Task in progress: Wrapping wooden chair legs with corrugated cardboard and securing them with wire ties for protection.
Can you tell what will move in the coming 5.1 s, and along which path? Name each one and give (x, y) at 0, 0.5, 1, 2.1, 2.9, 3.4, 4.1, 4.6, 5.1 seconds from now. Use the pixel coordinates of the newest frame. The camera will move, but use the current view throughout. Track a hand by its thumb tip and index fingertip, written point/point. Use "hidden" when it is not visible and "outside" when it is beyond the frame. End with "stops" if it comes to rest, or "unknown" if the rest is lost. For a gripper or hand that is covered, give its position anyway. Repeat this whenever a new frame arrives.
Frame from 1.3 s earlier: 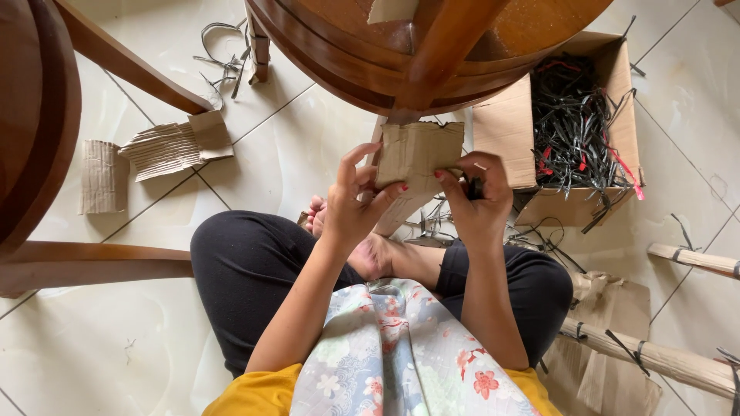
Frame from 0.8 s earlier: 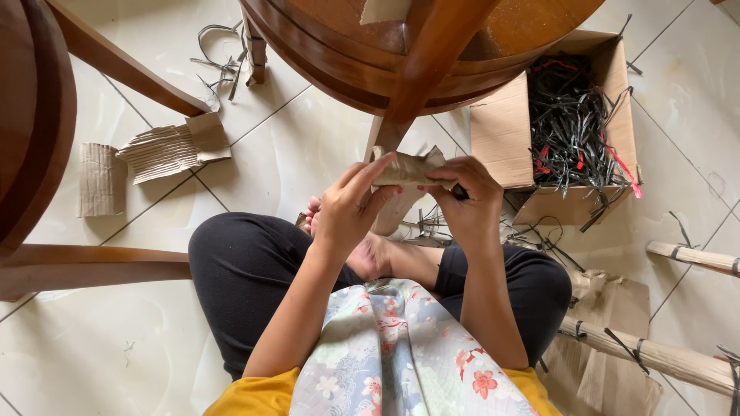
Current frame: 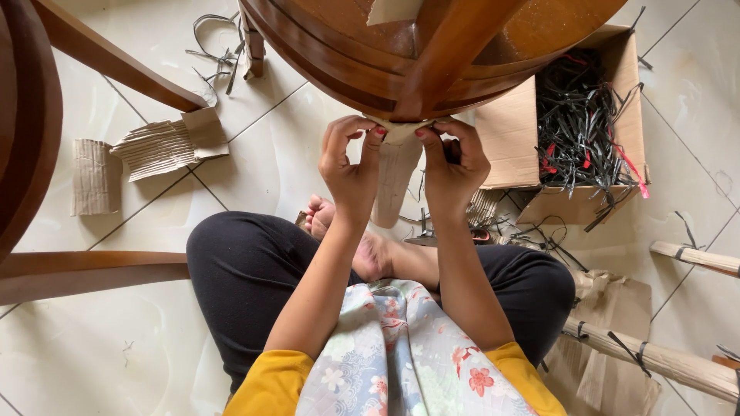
black plastic tie: (452, 150) (439, 135) (453, 145) (463, 166) (445, 153) (436, 125) (426, 131) (384, 133) (340, 134)
left hand: (378, 126)/(371, 127) (408, 139)/(379, 131) (407, 136)/(379, 130) (411, 137)/(378, 129) (405, 139)/(376, 133) (403, 136)/(379, 124) (383, 113)/(388, 96) (392, 123)/(385, 102) (374, 113)/(365, 114)
right hand: (421, 129)/(437, 133) (433, 134)/(430, 138) (467, 152)/(460, 158) (486, 198)/(473, 205) (453, 168)/(442, 167) (434, 130)/(431, 123) (383, 130)/(395, 118) (386, 131)/(402, 98) (378, 129)/(393, 112)

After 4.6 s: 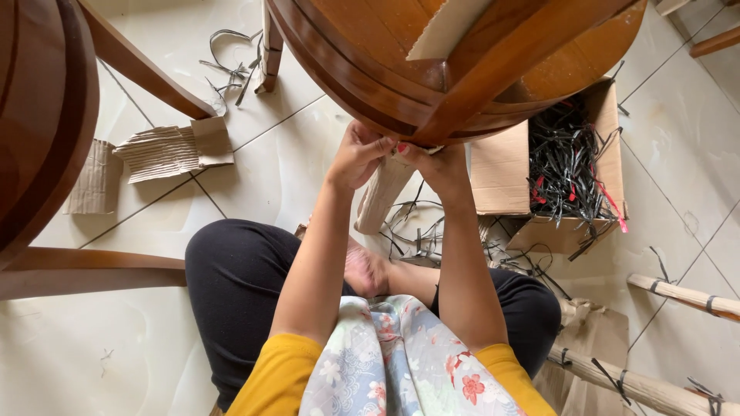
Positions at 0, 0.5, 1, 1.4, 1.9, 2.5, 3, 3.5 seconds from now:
black plastic tie: (395, 151) (354, 149) (358, 150) (348, 158) (374, 189) (414, 186) (417, 180) (408, 194)
left hand: (404, 142)/(399, 122) (390, 132)/(381, 132) (373, 134)/(376, 126) (350, 137)/(367, 130) (392, 174)/(386, 160) (410, 177)/(406, 181) (415, 171)/(425, 168) (424, 174)/(433, 164)
right hand: (396, 149)/(412, 121) (390, 147)/(404, 132) (391, 140)/(419, 126) (393, 138)/(431, 121) (380, 146)/(440, 121) (411, 179)/(435, 148) (415, 194)/(419, 189) (405, 212)/(405, 205)

